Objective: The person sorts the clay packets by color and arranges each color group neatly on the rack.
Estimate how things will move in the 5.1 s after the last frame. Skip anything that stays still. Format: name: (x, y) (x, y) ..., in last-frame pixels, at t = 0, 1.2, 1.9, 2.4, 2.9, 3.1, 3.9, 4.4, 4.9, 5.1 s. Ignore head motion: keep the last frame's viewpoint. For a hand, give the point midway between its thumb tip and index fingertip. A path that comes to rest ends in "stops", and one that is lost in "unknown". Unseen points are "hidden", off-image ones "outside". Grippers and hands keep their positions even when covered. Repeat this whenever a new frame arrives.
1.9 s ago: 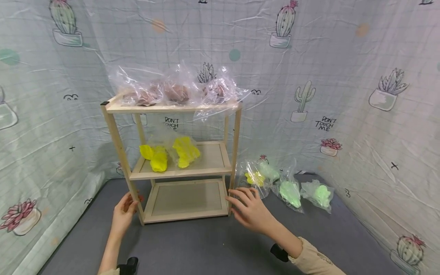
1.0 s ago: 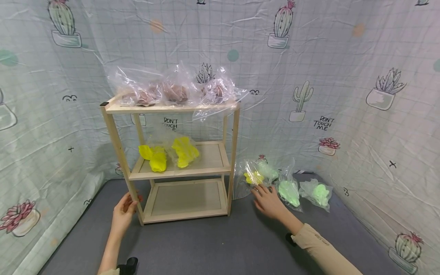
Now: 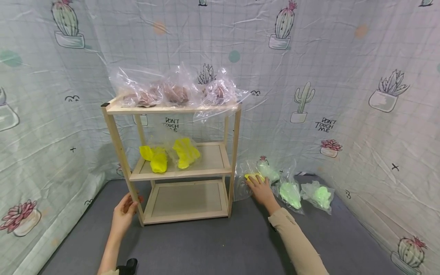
yellow clay packet: (254, 178) (253, 191) (252, 202) (257, 197) (260, 196) (260, 197) (257, 189) (227, 181) (208, 163) (203, 160)
right hand: (248, 186) (250, 199) (250, 204) (254, 205) (258, 207) (259, 208) (263, 202) (230, 199) (208, 173) (206, 163)

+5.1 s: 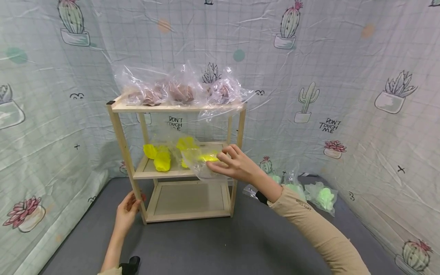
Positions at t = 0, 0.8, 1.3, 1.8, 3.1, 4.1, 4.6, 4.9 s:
yellow clay packet: (208, 159) (207, 147) (209, 149) (213, 148) (208, 147) (211, 148) stops
right hand: (210, 162) (210, 149) (211, 156) (205, 162) (213, 155) (213, 166) (230, 184) (248, 193)

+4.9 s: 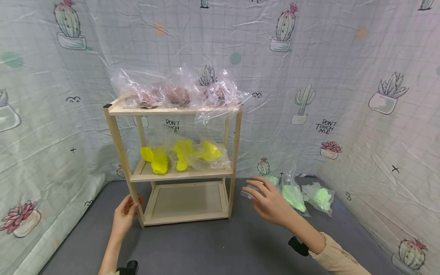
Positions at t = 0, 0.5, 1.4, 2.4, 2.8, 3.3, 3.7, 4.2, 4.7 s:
right hand: (246, 194) (274, 204) (288, 199) (287, 201) (288, 199) (290, 200) (289, 202) (289, 205) (292, 201)

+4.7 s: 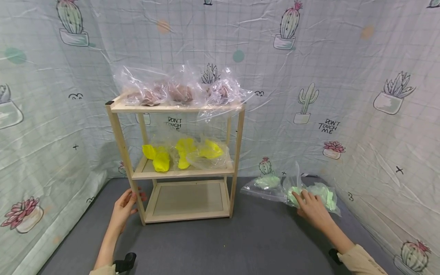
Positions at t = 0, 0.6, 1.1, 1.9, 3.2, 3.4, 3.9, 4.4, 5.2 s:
green clay packet: (295, 196) (297, 196) (283, 202) (250, 215) (206, 210) (201, 209) (197, 206) (197, 207) (197, 202)
right hand: (293, 201) (297, 204) (286, 212) (258, 224) (209, 218) (204, 215) (201, 206) (201, 210) (202, 214)

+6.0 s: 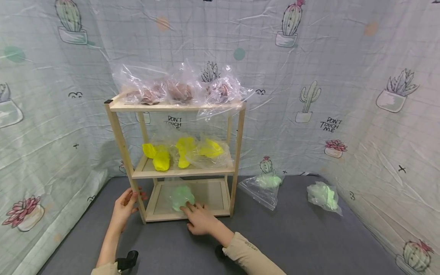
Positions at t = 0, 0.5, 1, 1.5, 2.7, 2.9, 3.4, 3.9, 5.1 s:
green clay packet: (268, 181) (268, 181) (268, 181) (268, 181) (268, 181) (268, 181) (268, 181) (266, 182) (270, 190)
right hand: (181, 216) (174, 216) (177, 214) (200, 218) (277, 192) (276, 186) (273, 176) (270, 181) (271, 193)

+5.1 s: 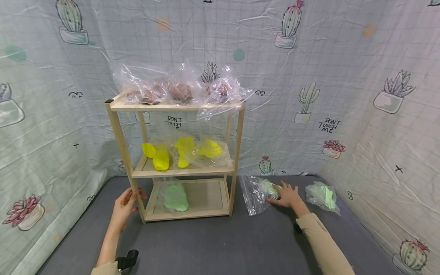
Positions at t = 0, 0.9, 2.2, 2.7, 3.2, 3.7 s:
green clay packet: (269, 189) (274, 194) (270, 210) (257, 219) (238, 219) (220, 212)
right hand: (270, 193) (274, 198) (270, 214) (256, 223) (240, 221) (219, 215)

